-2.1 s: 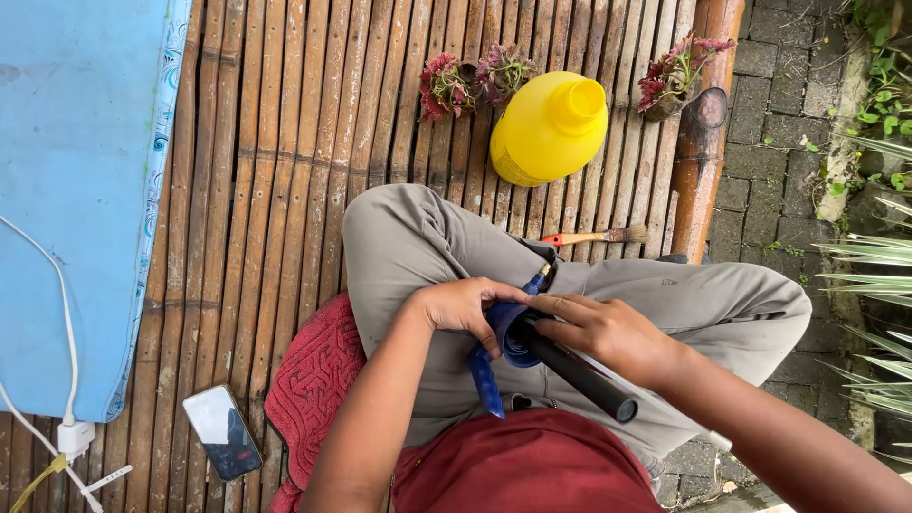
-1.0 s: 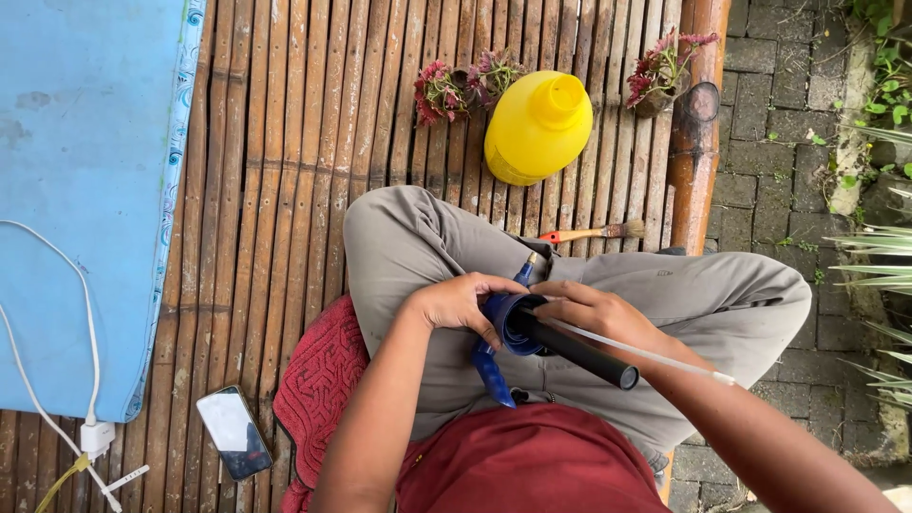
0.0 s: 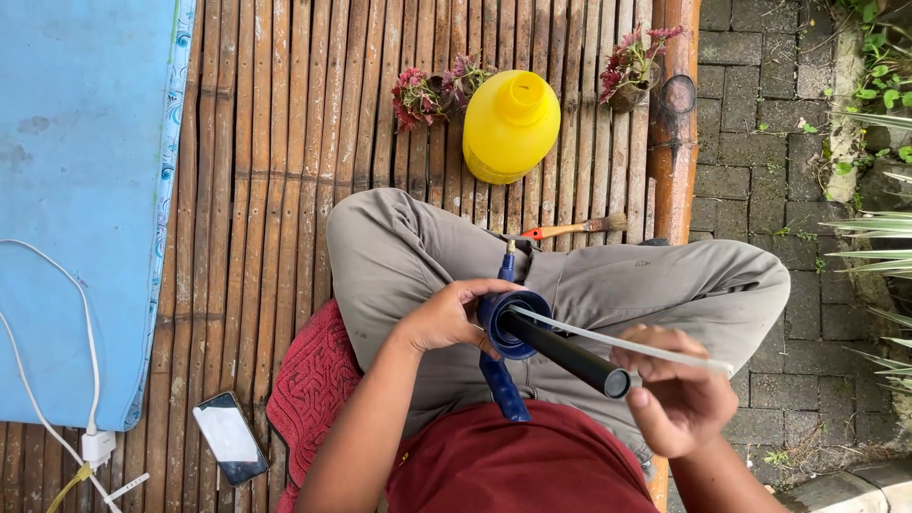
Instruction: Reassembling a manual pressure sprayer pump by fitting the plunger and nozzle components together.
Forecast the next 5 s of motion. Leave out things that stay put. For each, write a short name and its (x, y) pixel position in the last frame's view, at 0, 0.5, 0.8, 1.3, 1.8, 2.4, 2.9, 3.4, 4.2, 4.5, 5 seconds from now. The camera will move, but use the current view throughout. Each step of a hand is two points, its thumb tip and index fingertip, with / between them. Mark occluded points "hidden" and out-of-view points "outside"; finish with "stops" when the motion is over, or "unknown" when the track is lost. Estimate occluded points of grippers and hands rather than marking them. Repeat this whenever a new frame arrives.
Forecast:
blue sprayer pump head: (513, 322) (525, 340) (528, 340) (528, 337) (526, 318) (470, 293) (377, 251) (397, 231) (404, 236) stops
left hand: (502, 356)/(524, 293) (510, 375)/(530, 306) (513, 369)/(527, 304) (522, 370)/(527, 306) (542, 363)/(525, 286) (474, 320)/(491, 278) (366, 266)/(400, 234) (363, 224)/(406, 201) (364, 212)/(421, 210) (364, 209)/(428, 219) (375, 207)/(428, 213)
right hand: (637, 394)/(648, 375) (617, 434)/(629, 417) (614, 445)/(624, 431) (581, 408)/(608, 401) (590, 395)/(622, 355) (515, 339)/(513, 326) (545, 382)/(554, 391) (491, 378)/(494, 365) (426, 359)/(434, 353) (404, 308)/(417, 301) (406, 304)/(420, 290)

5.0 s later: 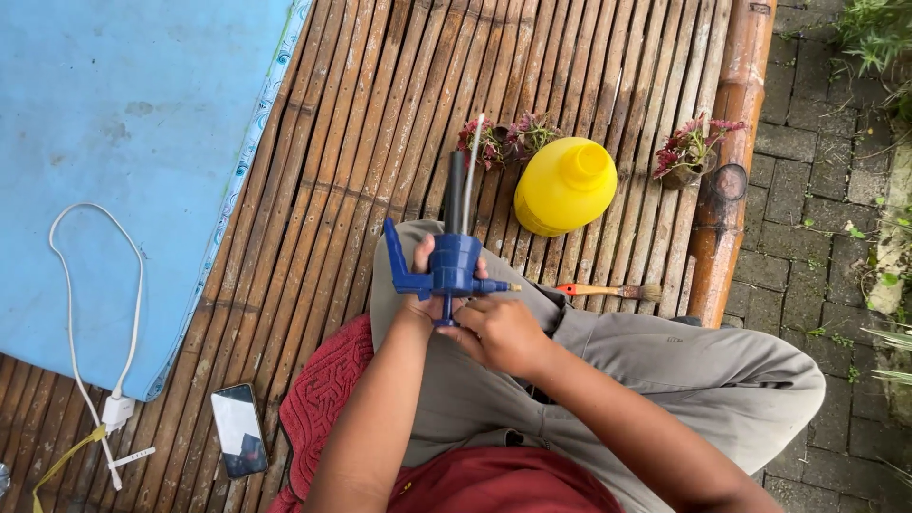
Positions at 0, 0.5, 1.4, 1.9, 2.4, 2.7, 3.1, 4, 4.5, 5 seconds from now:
blue sprayer pump head: (455, 266) (458, 269) (590, 342) (601, 354) (617, 356) (755, 352) (760, 381) (828, 329) (637, 258) (637, 273)
yellow sprayer bottle: (564, 187) (564, 187) (564, 187) (564, 187) (564, 187) (564, 187) (577, 212) (559, 286) (557, 278) (554, 270)
left hand: (428, 237)/(475, 251) (435, 235)/(482, 256) (602, 393)/(599, 318) (627, 405)/(621, 323) (627, 408)/(634, 320) (614, 217)/(562, 134) (604, 237)/(607, 195) (583, 271)/(578, 262) unknown
right hand: (443, 334)/(457, 323) (422, 449)/(446, 443) (604, 338)/(576, 340) (638, 331)/(605, 329) (682, 320)/(643, 311) (822, 347)/(768, 341) (827, 387)/(770, 355) (740, 345)/(902, 277) (601, 296)/(649, 217) (618, 291)/(646, 232)

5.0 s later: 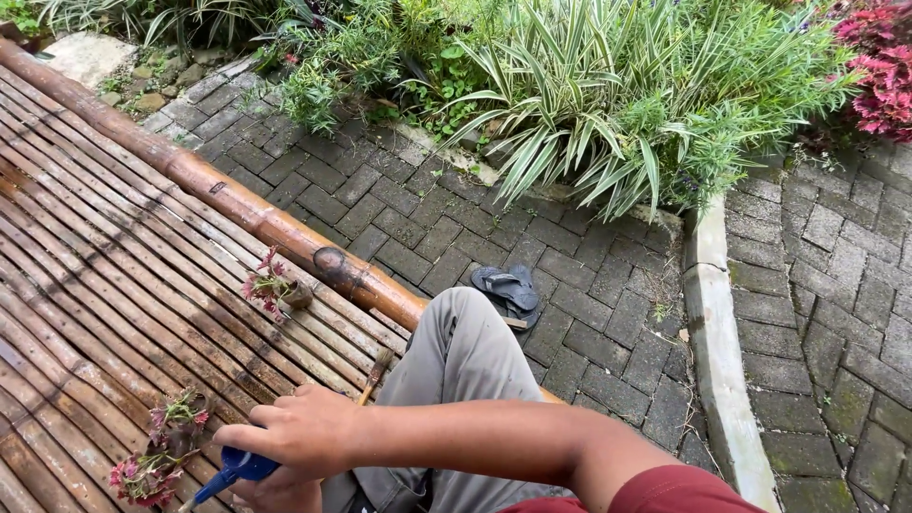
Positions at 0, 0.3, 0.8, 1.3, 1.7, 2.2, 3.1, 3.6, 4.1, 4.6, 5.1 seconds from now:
blue sprayer pump head: (247, 460) (256, 448) (225, 450) (233, 446) (251, 433) (228, 451) (223, 462) (231, 450) (260, 429) (270, 426) (237, 453)
yellow sprayer bottle: (292, 465) (285, 465) (292, 439) (276, 445) (273, 453) (247, 470) (259, 460) (266, 443) (274, 437) (281, 442) (274, 451)
left hand: (306, 488)/(253, 479) (323, 443)/(258, 429) (295, 419)/(232, 420) (282, 450)/(222, 435) (268, 459)/(218, 438) (242, 503)/(201, 470) (279, 472)/(217, 479) (295, 440)/(210, 456) (304, 436)/(218, 451) (256, 493)/(233, 482) (315, 476)/(221, 478)
right hand: (241, 494)/(222, 434) (268, 483)/(234, 426) (246, 466)/(198, 415) (272, 453)/(220, 401) (276, 453)/(245, 406) (272, 459)/(236, 397) (292, 490)/(275, 451) (264, 385)/(186, 399) (304, 393)/(300, 399) outside/(317, 448) (306, 443)/(289, 400)

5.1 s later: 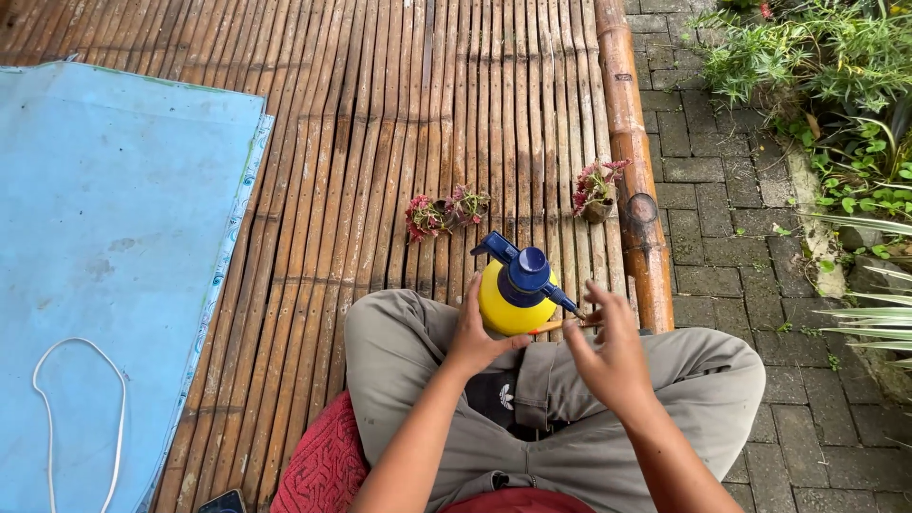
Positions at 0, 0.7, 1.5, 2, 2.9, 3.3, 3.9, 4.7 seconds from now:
yellow sprayer bottle: (516, 298) (525, 290) (522, 299) (526, 280) (522, 256) (525, 276) (526, 294) (521, 266)
left hand: (530, 345)/(478, 276) (552, 316)/(498, 262) (541, 315)/(512, 257) (541, 306)/(525, 254) (535, 283)/(519, 239) (530, 285)/(520, 247) (534, 322)/(518, 253) (527, 305)/(520, 234)
right hand: (568, 326)/(586, 287) (579, 258)/(587, 212) (551, 307)/(543, 327) (532, 308)/(552, 326) (539, 311)/(523, 327) (535, 309)/(518, 324) (556, 341)/(538, 313) (541, 310)/(528, 241)

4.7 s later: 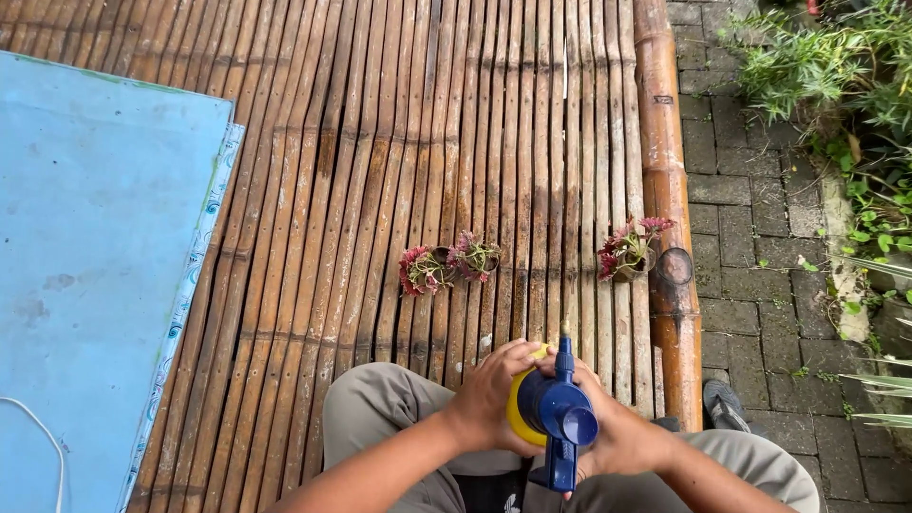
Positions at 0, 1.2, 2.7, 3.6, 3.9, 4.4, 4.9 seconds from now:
blue sprayer pump head: (557, 409) (565, 417) (586, 468) (586, 426) (602, 446) (602, 451) (604, 457)
yellow sprayer bottle: (539, 402) (545, 425) (556, 456) (570, 462) (570, 444) stops
left hand: (544, 453)/(538, 357) (570, 453)/(515, 403) (589, 423)/(568, 398) (593, 421)/(579, 393) (596, 422)/(573, 386) stops
right hand: (566, 483)/(547, 362) (585, 485)/(585, 373) (531, 424)/(595, 477) (569, 448)/(587, 424) (694, 466)/(707, 461) (692, 461)/(706, 454) (689, 476)/(706, 474)

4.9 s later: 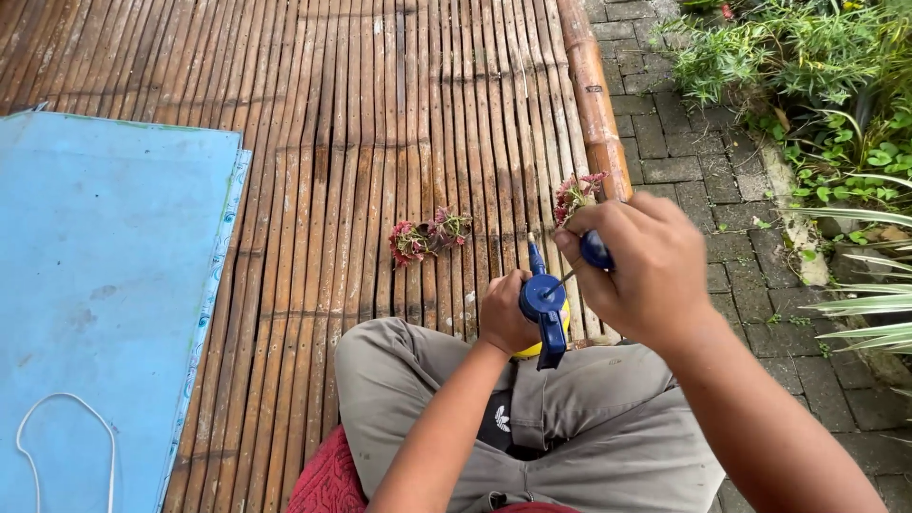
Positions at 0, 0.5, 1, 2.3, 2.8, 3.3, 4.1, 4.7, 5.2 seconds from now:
right hand: (564, 242)/(570, 234) (548, 248)/(557, 251) (540, 262)/(543, 263) (564, 256)/(559, 247) (539, 283)/(549, 273) (531, 276)/(540, 274) (497, 237)/(546, 278) (480, 202)/(555, 256) (484, 263)/(522, 278)

